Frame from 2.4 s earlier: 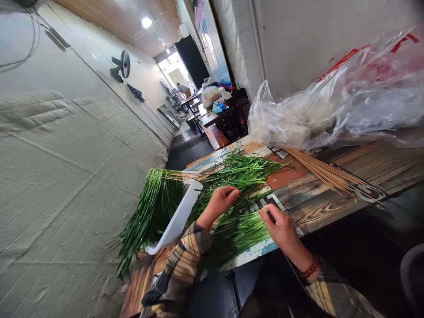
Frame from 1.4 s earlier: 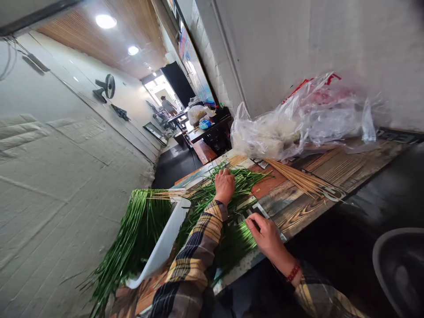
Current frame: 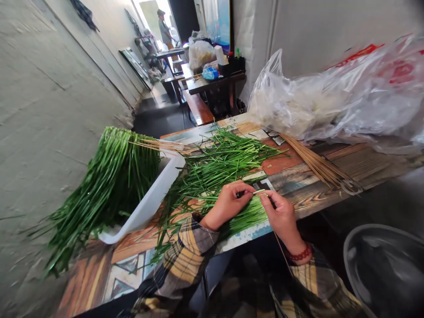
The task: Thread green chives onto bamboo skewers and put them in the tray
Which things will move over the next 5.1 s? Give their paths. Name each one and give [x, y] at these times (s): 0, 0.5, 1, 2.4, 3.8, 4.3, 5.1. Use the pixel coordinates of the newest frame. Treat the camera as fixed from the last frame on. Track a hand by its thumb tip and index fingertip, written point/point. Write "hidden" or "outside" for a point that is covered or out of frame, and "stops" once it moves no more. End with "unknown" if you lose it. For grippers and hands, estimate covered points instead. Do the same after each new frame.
bamboo skewer full of chives: [246, 216] [248, 217] [249, 217] [243, 204] [234, 225] [233, 221] [227, 223]
left hand: [253, 194]/[258, 195] [254, 195]/[259, 197] [255, 197]/[258, 202] [250, 183]/[245, 187] [249, 197]/[248, 199] [236, 187]/[237, 183] [242, 208]/[248, 184]
right hand: [262, 196]/[257, 197] [263, 195]/[258, 197] [264, 195]/[262, 190] [278, 203]/[265, 205] [279, 202]/[272, 210] [280, 202]/[274, 208] [273, 199]/[268, 205]

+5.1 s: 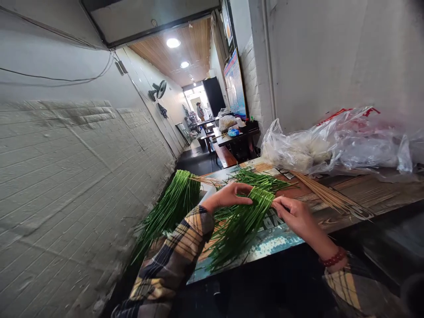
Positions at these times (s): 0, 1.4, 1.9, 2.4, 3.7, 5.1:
bamboo skewer full of chives: [246, 217] [178, 150] [167, 208] [174, 206] hidden hidden
left hand: [254, 204]/[258, 195] [242, 219]/[247, 218] unknown
right hand: [273, 203]/[273, 211] [192, 153]/[195, 153] [182, 181]/[184, 185] [196, 186]/[195, 185] [237, 208]/[231, 206] [294, 198]/[288, 197]

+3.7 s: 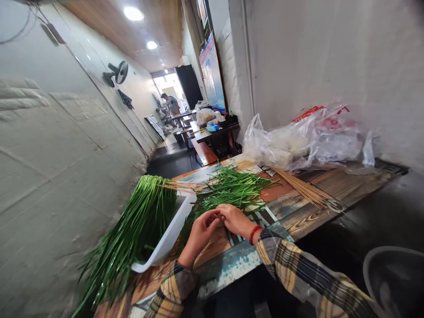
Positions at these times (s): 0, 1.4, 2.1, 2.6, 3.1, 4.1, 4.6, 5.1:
pile of loose chives: [233, 190] [232, 189] [238, 182] [225, 183] [223, 199] stops
left hand: [219, 219]/[221, 212] [244, 203]/[242, 196] [248, 192]/[250, 173] [234, 190]/[232, 179] [258, 231]/[261, 226] [257, 217]/[261, 218] [257, 217]/[261, 219] [257, 214]/[262, 215]
right hand: [222, 216]/[215, 215] [281, 199]/[275, 198] [282, 197]/[276, 196] [281, 198]/[275, 198] [282, 203]/[277, 201] unknown

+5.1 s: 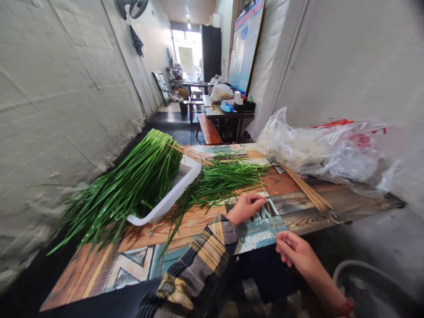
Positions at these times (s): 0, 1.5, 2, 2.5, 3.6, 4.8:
thin bamboo skewer: hidden hidden [275, 221] [271, 219] [275, 196] [287, 238]
single chive stalk: hidden hidden hidden hidden [243, 182] [246, 190]
left hand: [265, 201]/[267, 204] [268, 201]/[265, 209] [248, 192]/[250, 188] [253, 182]/[254, 179] [241, 184]/[245, 182] [248, 191]/[249, 193]

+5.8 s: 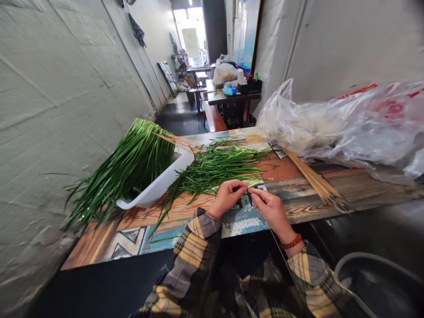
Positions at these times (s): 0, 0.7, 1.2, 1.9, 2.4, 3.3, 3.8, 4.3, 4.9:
left hand: [247, 189]/[249, 191] [247, 189]/[250, 191] [246, 190]/[250, 192] [245, 190]/[248, 192] [247, 193]/[249, 195] [243, 177]/[247, 175] [241, 176]/[244, 178] [244, 182]/[249, 182] [250, 181]/[252, 185]
right hand: [252, 195]/[247, 191] [253, 195]/[248, 191] [252, 195]/[247, 193] [252, 194]/[247, 195] [251, 193]/[250, 200] [252, 192]/[249, 198] [251, 191]/[251, 192] [256, 191]/[256, 189] [256, 192]/[253, 185]

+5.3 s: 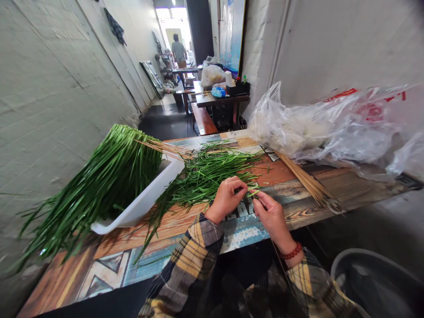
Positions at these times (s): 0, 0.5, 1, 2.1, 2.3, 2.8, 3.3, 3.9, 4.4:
single chive stalk: [249, 194] hidden hidden hidden hidden [245, 204] [245, 204] [249, 200] [250, 199]
single chive stalk: [248, 188] [249, 189] [249, 190] [251, 191] [252, 193] [245, 202] [245, 202] [249, 198] [250, 198]
single chive stalk: hidden hidden hidden hidden hidden hidden [245, 183] [248, 187] [250, 191]
left hand: [246, 189]/[248, 193] [246, 188]/[247, 193] [246, 189]/[248, 193] [253, 194]/[252, 200] [253, 195]/[250, 205] [236, 184]/[240, 185] [242, 186]/[243, 185] [244, 189]/[249, 188] [249, 189]/[251, 193]
right hand: [254, 200]/[249, 191] [254, 201]/[249, 192] [253, 201]/[249, 191] [255, 199]/[255, 185] [254, 199]/[253, 188] [250, 205]/[249, 203] [250, 204]/[248, 203] [253, 199]/[252, 196] [254, 199]/[251, 194]

